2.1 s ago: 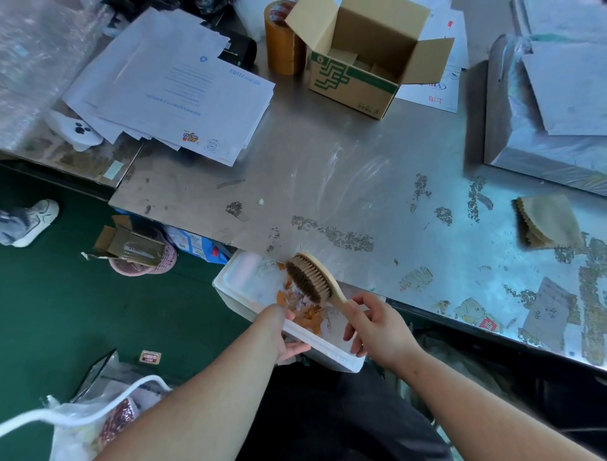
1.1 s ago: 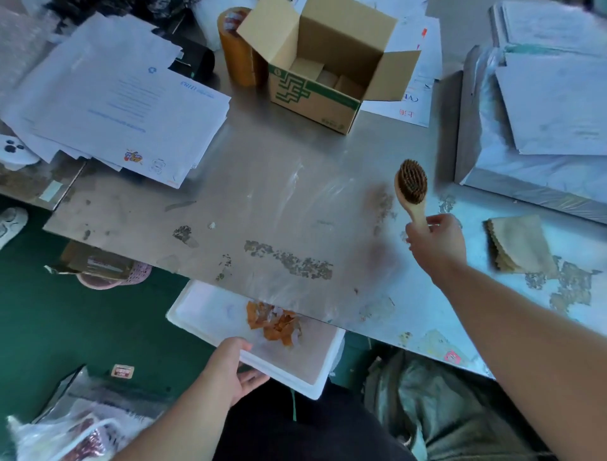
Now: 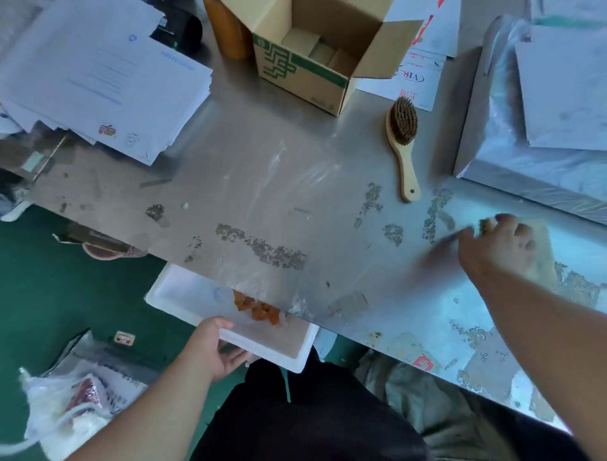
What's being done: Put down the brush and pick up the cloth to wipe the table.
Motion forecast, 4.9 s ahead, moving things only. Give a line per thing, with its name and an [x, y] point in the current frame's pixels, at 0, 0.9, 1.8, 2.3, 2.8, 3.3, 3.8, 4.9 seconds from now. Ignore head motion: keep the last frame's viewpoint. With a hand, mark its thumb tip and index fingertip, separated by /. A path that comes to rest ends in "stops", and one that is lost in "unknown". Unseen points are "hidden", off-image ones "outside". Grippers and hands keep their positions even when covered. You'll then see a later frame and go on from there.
white plastic tray: [234, 313] [227, 319] [226, 319] [232, 318] [236, 312] [239, 314] [235, 313] [203, 318]
pale yellow cloth: [533, 249] [381, 269] [317, 176] [315, 165] [329, 139] [302, 132] [242, 167] [223, 308]
left hand: [237, 328]/[238, 330] [226, 336]/[229, 340] [220, 337]/[223, 340] [224, 335]/[228, 332] [233, 329]/[234, 327] [232, 328]/[232, 324] [229, 326]/[231, 322] [227, 339]/[230, 338]
right hand: [471, 229]/[495, 226] [395, 189]/[412, 194] [398, 181]/[396, 181] [318, 201]/[323, 190] [337, 128]/[340, 137] [289, 129]/[292, 136] [234, 176]/[244, 183] [212, 311]/[206, 313]

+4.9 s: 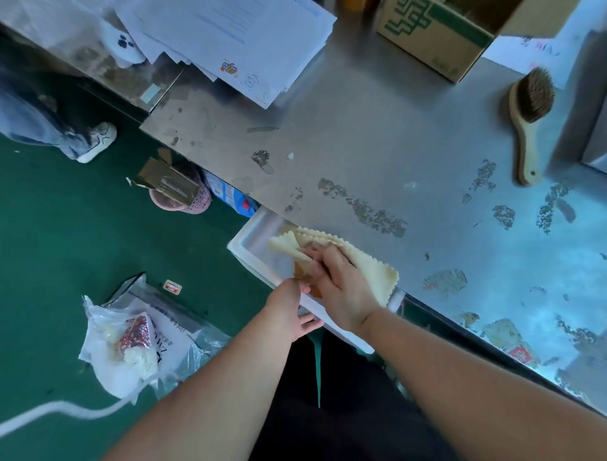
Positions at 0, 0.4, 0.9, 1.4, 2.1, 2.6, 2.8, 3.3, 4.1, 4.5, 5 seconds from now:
white plastic tray: [292, 270] [309, 280] [316, 279] [318, 282] [318, 281] [303, 275] [303, 276] [316, 280] [329, 287] [327, 286] [312, 285]
pale yellow cloth: [341, 257] [375, 243] [579, 142] [509, 150] [394, 164] [351, 241] [351, 250] [479, 215] [509, 233] [407, 255] [343, 271]
left hand: [315, 294]/[315, 295] [314, 298]/[313, 301] [315, 298]/[313, 302] [313, 298]/[312, 301] [314, 298]/[313, 301] [318, 297]/[318, 307] [319, 299]/[320, 310] [320, 300]/[318, 307] [333, 306]/[333, 311] [334, 305]/[334, 313] [325, 309]/[327, 315]
right hand: [316, 261]/[307, 263] [408, 209]/[379, 206] outside [492, 155]/[492, 163] [367, 174]/[368, 179] [324, 257]/[320, 250] [330, 258]/[331, 268] [529, 178]/[520, 191] [479, 243]/[480, 254] [381, 283]/[378, 281] [350, 273]/[353, 281]

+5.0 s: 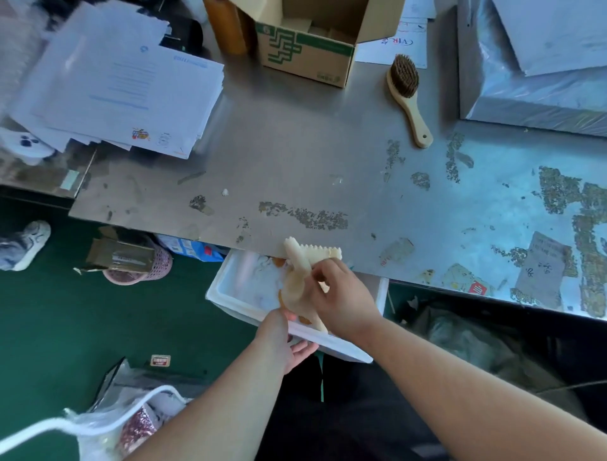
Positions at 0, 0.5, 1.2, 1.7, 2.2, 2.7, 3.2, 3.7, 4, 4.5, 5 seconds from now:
white plastic tray: [285, 299] [295, 303] [297, 302] [298, 299] [299, 296] [301, 294] [286, 289] [282, 287] [274, 299] [297, 296] [300, 296]
pale yellow cloth: [303, 276] [389, 219] [368, 220] [511, 209] [466, 238] [402, 144] [270, 123] [243, 193] [263, 246] [449, 174] [408, 187]
left hand: [303, 317]/[307, 321] [300, 321]/[301, 325] [300, 317]/[301, 324] [300, 312]/[299, 318] [298, 302]/[296, 307] [295, 297]/[296, 300] [275, 296]/[276, 295] [272, 297]/[273, 296] [275, 305]/[279, 303] [302, 316]/[302, 318] [302, 312]/[303, 314]
right hand: [310, 275]/[315, 282] [431, 194]/[427, 216] [358, 236]/[379, 194] [496, 227]/[529, 199] [439, 209]/[471, 212] [368, 139]/[386, 126] [241, 142]/[240, 125] [228, 224]/[212, 210] [251, 281]/[242, 277] [491, 149]/[466, 162] [390, 194]/[391, 176]

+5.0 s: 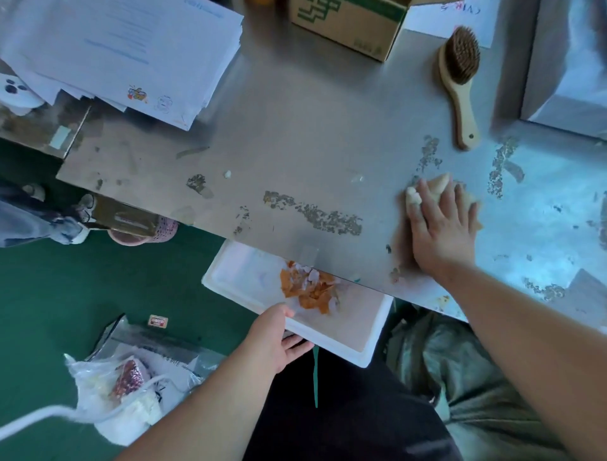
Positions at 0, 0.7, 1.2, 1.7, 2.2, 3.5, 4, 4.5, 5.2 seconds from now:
white plastic tray: [299, 298] [289, 299] [295, 297] [291, 294] [290, 296] [258, 291] [243, 291] [256, 285] [263, 283]
pale yellow cloth: [442, 198] [325, 229] [505, 214] [368, 228] [317, 226] [308, 181] [224, 227] [445, 229] [318, 76]
left hand: [298, 317]/[299, 318] [295, 316]/[296, 320] [296, 308]/[294, 311] [297, 304]/[296, 310] [290, 307]/[294, 313] [262, 302]/[262, 306] [245, 301]/[246, 305] [249, 299]/[249, 302] [251, 291]/[252, 288]
right hand: [418, 203]/[424, 181] [351, 204]/[336, 208] [480, 224]/[494, 206] [361, 253]/[365, 223] [314, 255]/[310, 231] [283, 200]/[298, 171] [231, 251]/[206, 235] [469, 214]/[450, 216] [306, 95]/[307, 85]

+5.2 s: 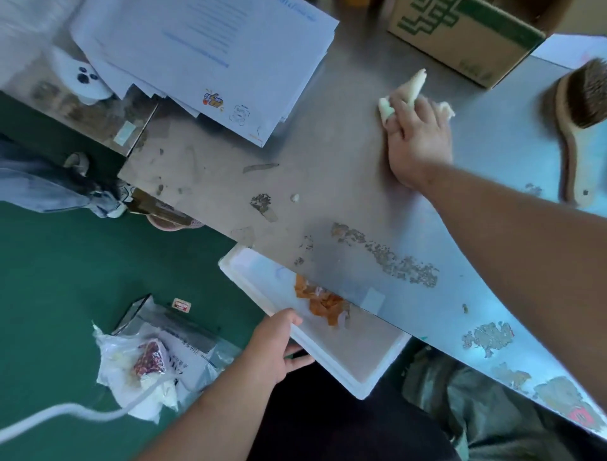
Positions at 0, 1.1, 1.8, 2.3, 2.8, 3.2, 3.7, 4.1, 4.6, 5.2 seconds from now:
white plastic tray: [313, 317] [329, 344] [342, 319] [329, 325] [303, 360] [292, 388] [299, 389] [281, 363] [282, 338] [300, 310]
pale yellow cloth: [412, 99] [575, 317] [488, 107] [325, 153] [295, 261] [308, 319] [313, 359] [301, 350] [304, 347] [321, 326]
left hand: [301, 325]/[301, 320] [332, 342]/[327, 342] [332, 332]/[331, 332] [322, 331]/[320, 328] [314, 347]/[312, 343] [299, 378]/[297, 374] [293, 394]/[295, 384] [286, 388]/[288, 381] [289, 363]/[284, 367] [307, 330]/[307, 333]
right hand: [395, 120]/[394, 105] [566, 327]/[569, 304] [471, 126]/[466, 108] [318, 170]/[306, 153] [304, 282]/[281, 268] [316, 331]/[304, 310] [313, 346]/[326, 353] [318, 372]/[326, 367] [320, 350]/[326, 352] [330, 320]/[337, 325]

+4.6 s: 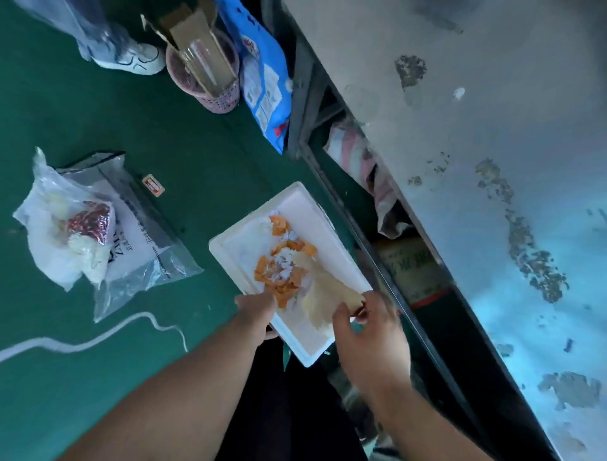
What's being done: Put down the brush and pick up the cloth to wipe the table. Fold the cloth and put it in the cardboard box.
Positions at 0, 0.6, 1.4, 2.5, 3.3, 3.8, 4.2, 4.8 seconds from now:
white plastic tray: [289, 271] [306, 253] [336, 302] [336, 302] [336, 302] [336, 302] hidden hidden
pale yellow cloth: [324, 293] [329, 280] [350, 290] [376, 336] [540, 334] hidden hidden hidden
left hand: [270, 300]/[258, 302] [292, 277]/[288, 281] [330, 280]/[337, 284] [349, 327]/[345, 327] [520, 262]/[553, 255] unknown
right hand: [343, 304]/[349, 310] [343, 279]/[349, 287] [358, 300]/[365, 309] [408, 353]/[395, 349] outside unknown

